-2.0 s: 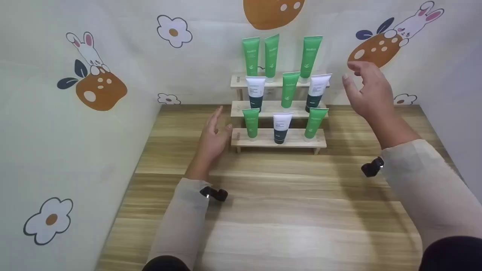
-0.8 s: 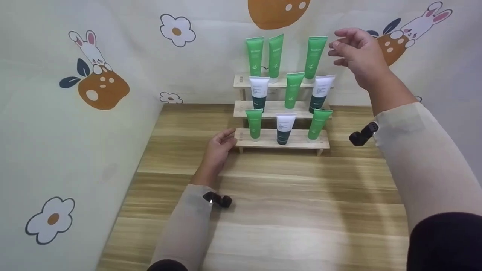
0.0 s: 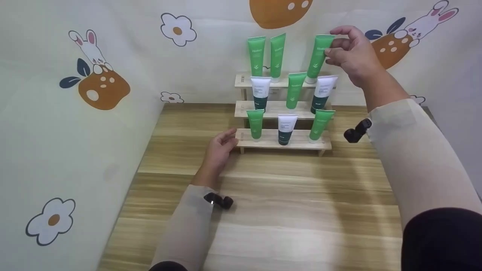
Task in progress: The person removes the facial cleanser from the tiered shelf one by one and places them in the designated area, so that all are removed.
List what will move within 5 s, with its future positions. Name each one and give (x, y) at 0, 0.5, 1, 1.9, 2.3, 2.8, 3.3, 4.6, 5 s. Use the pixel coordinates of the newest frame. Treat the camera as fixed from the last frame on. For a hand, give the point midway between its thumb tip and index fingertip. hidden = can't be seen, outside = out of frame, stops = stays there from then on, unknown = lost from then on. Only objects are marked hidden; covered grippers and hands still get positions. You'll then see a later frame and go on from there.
green cleanser tube with white cap: (319, 57) (343, 58) (357, 71) (357, 103) (355, 114) (352, 123) (348, 128) (346, 132) (346, 132)
right hand: (324, 45) (349, 45) (364, 55) (361, 88) (359, 98) (356, 104) (350, 111) (355, 109) (355, 99)

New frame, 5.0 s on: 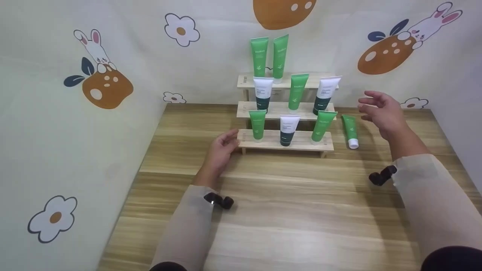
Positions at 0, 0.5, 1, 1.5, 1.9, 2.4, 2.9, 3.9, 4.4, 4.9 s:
green cleanser tube with white cap: (279, 57) (279, 57) (279, 57) (279, 57) (279, 57) (279, 57) (279, 58) (294, 57) (323, 51) (356, 54)
right hand: (357, 100) (353, 84) (351, 66) (338, 48) (322, 35) (298, 33) (285, 40) (298, 41) (332, 34) (369, 38)

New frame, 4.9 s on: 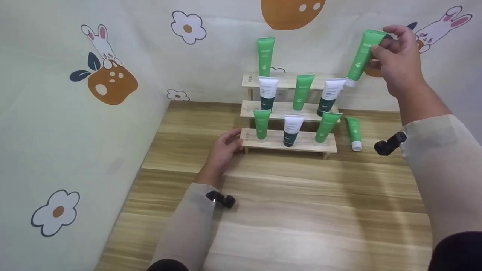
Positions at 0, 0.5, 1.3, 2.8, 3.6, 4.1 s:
green cleanser tube with white cap: (363, 56) (380, 84) (383, 122) (377, 135) stops
right hand: (376, 40) (393, 67) (389, 106) (379, 119) (382, 121) (381, 109)

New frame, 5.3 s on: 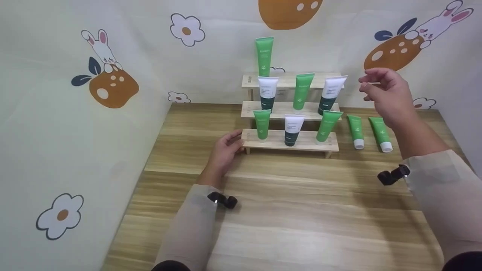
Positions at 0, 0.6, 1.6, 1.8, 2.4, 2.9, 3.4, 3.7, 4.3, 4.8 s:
green cleanser tube with white cap: (264, 58) (264, 58) (264, 58) (264, 58) (264, 58) (268, 59) (283, 59) (301, 57) (344, 55) (374, 75)
right hand: (360, 80) (351, 58) (297, 33) (284, 39) (269, 45) (273, 46) (289, 44) (307, 42) (355, 42) (387, 58)

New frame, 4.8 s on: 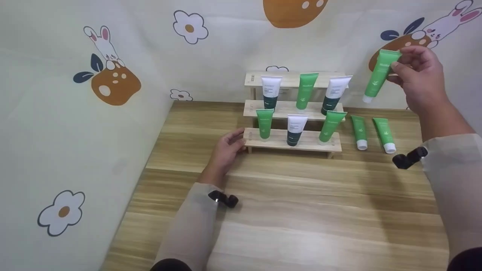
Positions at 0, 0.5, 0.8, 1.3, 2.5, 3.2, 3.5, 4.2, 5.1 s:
green cleanser tube with white cap: (380, 75) (400, 100) (414, 112) (416, 129) (406, 136) (411, 134) stops
right hand: (393, 58) (411, 84) (424, 95) (422, 111) (410, 120) (412, 113) (401, 105) (379, 89) (351, 86)

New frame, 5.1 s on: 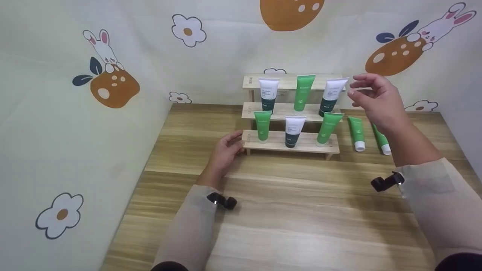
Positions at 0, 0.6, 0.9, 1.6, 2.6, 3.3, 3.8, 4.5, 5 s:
white and dark green cleanser tube: (331, 97) (332, 97) (331, 97) (336, 97) (393, 107) (424, 119) (431, 131) (428, 135) hidden
right hand: (347, 88) (339, 86) (337, 88) (342, 88) (401, 94) (433, 105) (442, 118) (438, 124) unknown

